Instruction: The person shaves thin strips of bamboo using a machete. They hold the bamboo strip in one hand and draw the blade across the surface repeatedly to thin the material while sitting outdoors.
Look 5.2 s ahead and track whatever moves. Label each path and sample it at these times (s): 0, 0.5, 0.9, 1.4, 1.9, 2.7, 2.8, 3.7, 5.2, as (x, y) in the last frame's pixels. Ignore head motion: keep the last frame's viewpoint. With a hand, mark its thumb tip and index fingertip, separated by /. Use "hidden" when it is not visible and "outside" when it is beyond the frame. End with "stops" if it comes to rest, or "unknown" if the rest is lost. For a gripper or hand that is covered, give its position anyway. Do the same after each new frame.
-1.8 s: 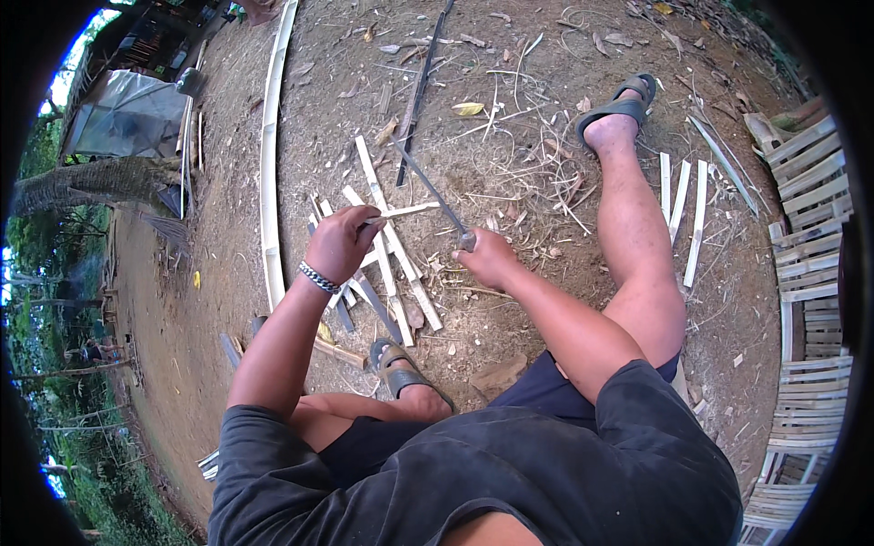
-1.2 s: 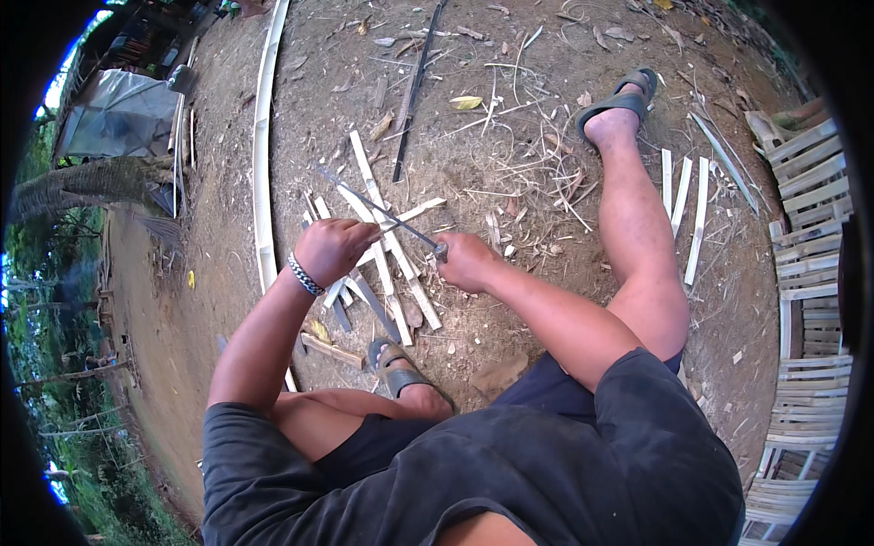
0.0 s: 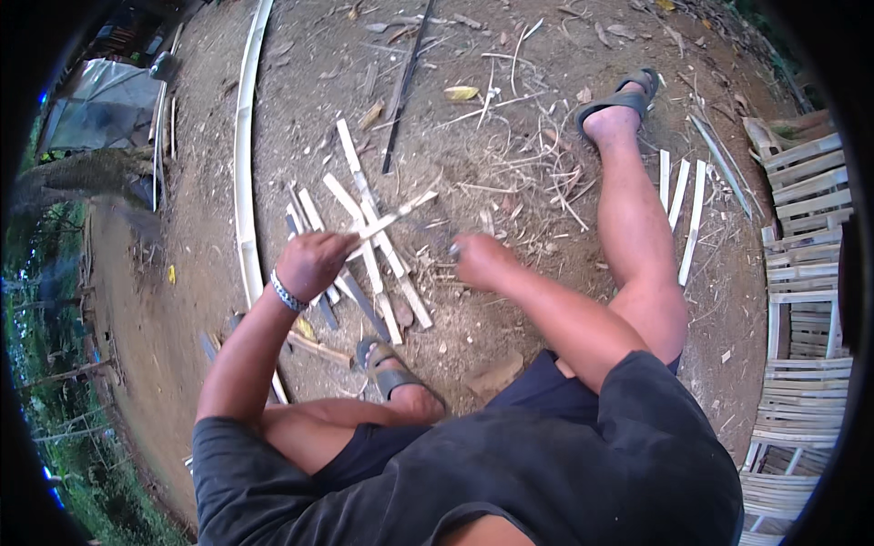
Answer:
machete: (440, 218) (460, 220) (442, 213) (368, 225) (427, 207) (462, 214) (456, 211) (411, 224) (379, 203)
bamboo strip with a dark outer face: (369, 232) (374, 232) (362, 215) (362, 236) (359, 225) (358, 212) (356, 212) (355, 218) (358, 219)
left hand: (350, 259)/(355, 247) (347, 253)/(356, 242) (349, 230)/(346, 219) (361, 245)/(357, 237) (354, 239)/(346, 234) (338, 217)/(329, 221) (332, 216)/(325, 224) (341, 222)/(333, 228) (342, 232)/(332, 240)
right hand: (467, 275)/(453, 255) (487, 262)/(484, 254) (470, 266)/(470, 256) (446, 269)/(436, 255) (462, 265)/(458, 245) (487, 263)/(489, 256) (482, 263)/(482, 254) (447, 264)/(444, 252) (435, 256)/(426, 235)

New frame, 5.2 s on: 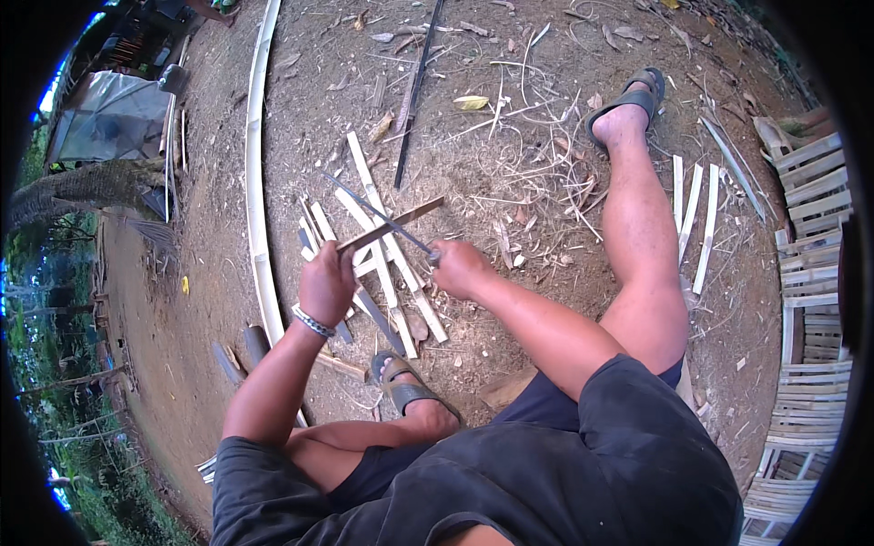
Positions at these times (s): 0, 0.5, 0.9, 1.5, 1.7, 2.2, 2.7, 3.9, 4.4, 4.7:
machete: (386, 220) (383, 233) (457, 217) (418, 222) (366, 231) (431, 217) (375, 245) (451, 210) (497, 148) (539, 123)
bamboo strip with a dark outer face: (366, 238) (365, 235) (370, 229) (361, 225) (362, 232) (364, 252) (371, 259) (366, 248) (373, 255) (363, 196)
left hand: (350, 251)/(341, 258) (348, 246)/(340, 257) (350, 240)/(342, 247) (324, 233)/(326, 247) (325, 241)/(328, 259) (333, 262)/(340, 273) (339, 275)/(349, 281) (321, 271)/(330, 279) (274, 328)/(288, 345) (227, 248)/(239, 255)
right hand: (445, 271)/(435, 250) (452, 271)/(439, 259) (478, 264)/(477, 256) (457, 277)/(453, 267) (427, 277)/(418, 266) (454, 267)/(453, 253) (424, 291)/(417, 278) (469, 259)/(474, 251) (476, 171)/(471, 178) (483, 169)/(489, 161)

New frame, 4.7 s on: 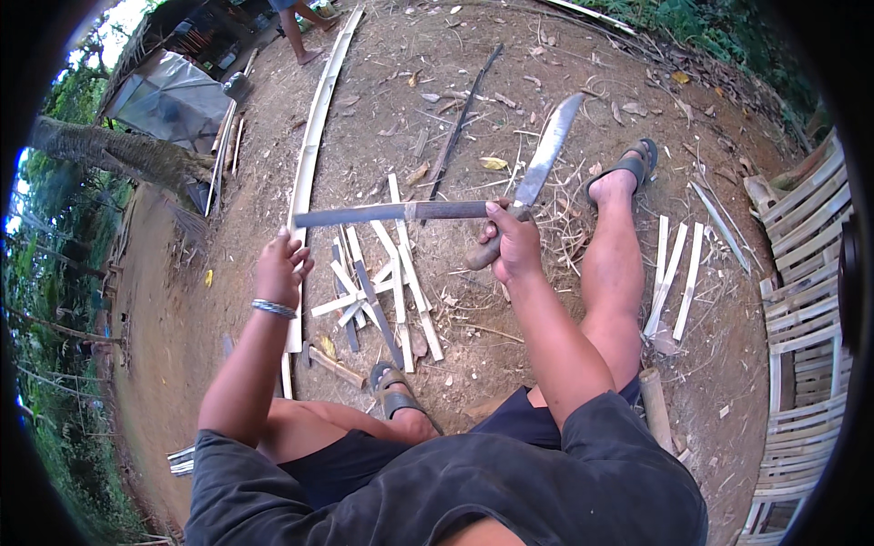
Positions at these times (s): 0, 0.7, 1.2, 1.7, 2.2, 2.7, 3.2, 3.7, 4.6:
machete: (535, 175) (491, 196) (429, 211) (515, 203) (494, 253) (428, 276) (449, 271) (481, 279) (470, 272)
bamboo strip with a dark outer face: (399, 212) (435, 224) (450, 246) (436, 252) (422, 296) (413, 295) stops
left hand: (282, 227)/(289, 238) (426, 238)/(442, 231) (434, 257)/(449, 248) (412, 265)/(432, 261) (409, 306)/(417, 310) (408, 302)/(401, 315) (398, 294)/(396, 306) (400, 293)/(401, 307) (398, 305)/(394, 308)
right hand: (490, 205)/(496, 201) (487, 248)/(494, 246) (490, 253)/(492, 257) (527, 235)/(529, 232) (499, 275)/(503, 270) (469, 316)/(468, 306) (479, 316)/(479, 308) (504, 322)/(502, 312) (500, 313)/(498, 303)

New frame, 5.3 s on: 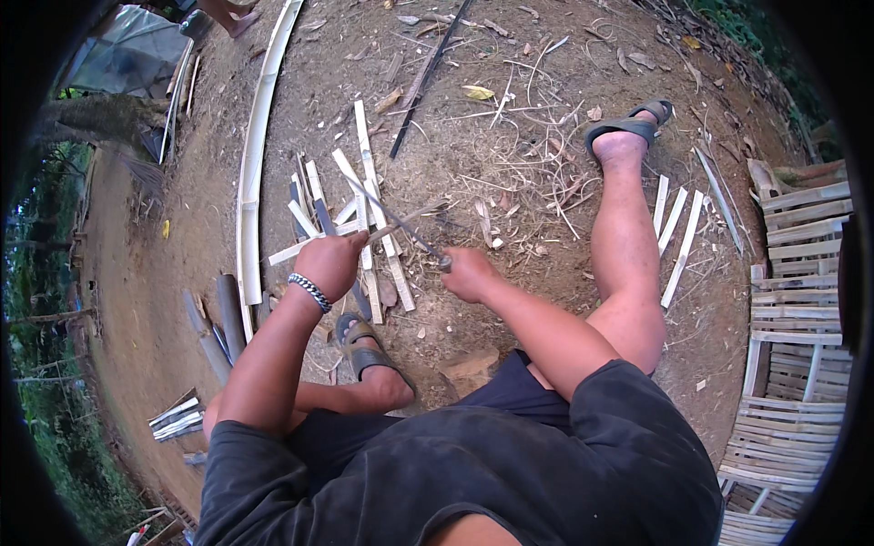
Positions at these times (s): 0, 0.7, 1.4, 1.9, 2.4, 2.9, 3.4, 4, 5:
machete: (400, 222) (460, 214) (409, 229) (449, 221) (459, 213) (430, 213) (416, 230) (477, 228) (457, 234)
bamboo strip with a dark outer face: (374, 236) (372, 229) (365, 238) (365, 238) (370, 228) (377, 235) (375, 237) (363, 237) (452, 184)
left hand: (352, 249)/(360, 241) (356, 241)/(353, 236) (354, 249)/(350, 244) (356, 247)/(353, 247) (355, 239)/(359, 230) (368, 249)/(368, 243) (363, 253)/(366, 244) (345, 256)/(350, 244) (425, 235)/(434, 215)
right hand: (451, 274)/(452, 268) (473, 265)/(481, 265) (444, 265)/(437, 254) (470, 258)/(468, 244) (479, 258)/(483, 251) (465, 264)/(462, 247) (472, 279)/(470, 262) (510, 277)/(513, 270) (472, 267)/(475, 265)

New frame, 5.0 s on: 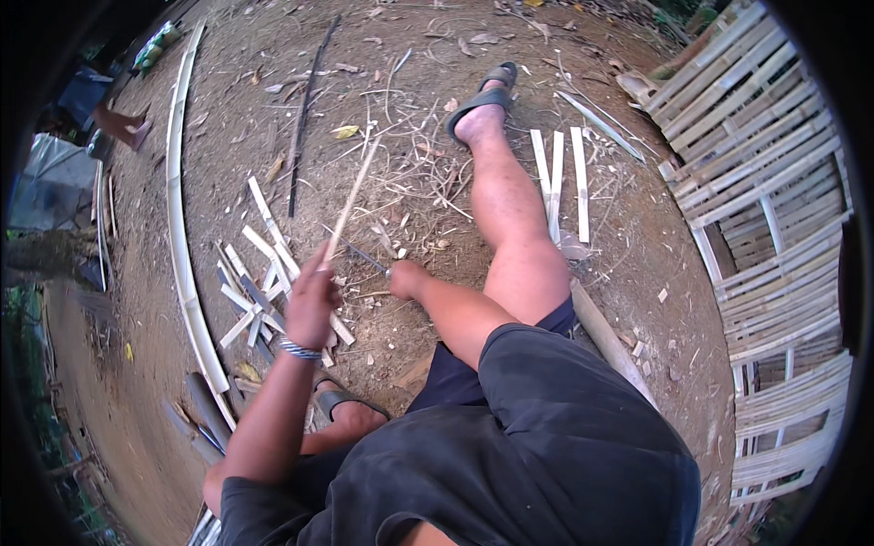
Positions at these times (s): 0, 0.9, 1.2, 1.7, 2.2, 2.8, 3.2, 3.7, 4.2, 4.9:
machete: (371, 262) (380, 251) (376, 248) (384, 251) (367, 250) (363, 220) (368, 213) (394, 190) (375, 204) (368, 228)
bamboo strip with a dark outer face: (344, 218) (572, 183) stops
pale bamboo strip: (294, 300) (294, 300) (294, 300) (290, 307) (271, 293) (298, 245) (289, 240) (295, 222) (313, 236) (285, 244)
left hand: (323, 265)/(328, 247) (260, 332)/(257, 331) (275, 317)/(277, 321) (316, 308)/(305, 307) (275, 285)/(268, 276) (265, 228)/(279, 217) (236, 228)/(253, 212) (219, 220)/(226, 211) (263, 244)/(270, 239) (268, 252)/(276, 264)
right hand: (395, 285)/(399, 283) (407, 283)/(411, 279) (409, 288)/(413, 279) (417, 292)/(421, 283) (383, 294)/(392, 288) (347, 264)/(357, 264) (350, 262)/(358, 253) (376, 232)/(385, 222) (377, 260)/(387, 247) (380, 272)/(389, 254)

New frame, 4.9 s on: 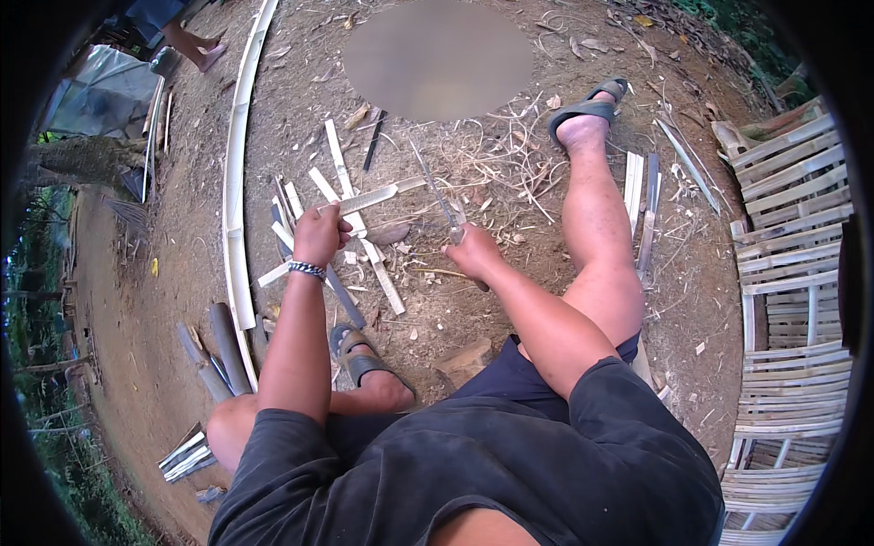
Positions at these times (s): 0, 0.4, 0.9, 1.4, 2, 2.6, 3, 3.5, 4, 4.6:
machete: (442, 202) (401, 201) (370, 196) (366, 204) (417, 211) (393, 203) (420, 209) (439, 194) (400, 188) (442, 200)
left hand: (334, 203)/(339, 216) (355, 209)/(346, 224) (362, 217)/(355, 230) (358, 210)/(351, 217) (361, 203)/(353, 213) (349, 201)/(342, 209) (361, 199)/(356, 207) (341, 210)/(332, 213) (343, 213)/(334, 218) (348, 204)/(338, 206)
right hand: (445, 250)/(457, 233) (415, 251)/(423, 233) (410, 251)/(411, 234) (423, 254)/(415, 235) (431, 251)/(425, 232) (429, 254)/(419, 238) (444, 245)/(440, 234) (448, 241)/(450, 239) (432, 239)/(428, 223) (455, 248)/(459, 246)

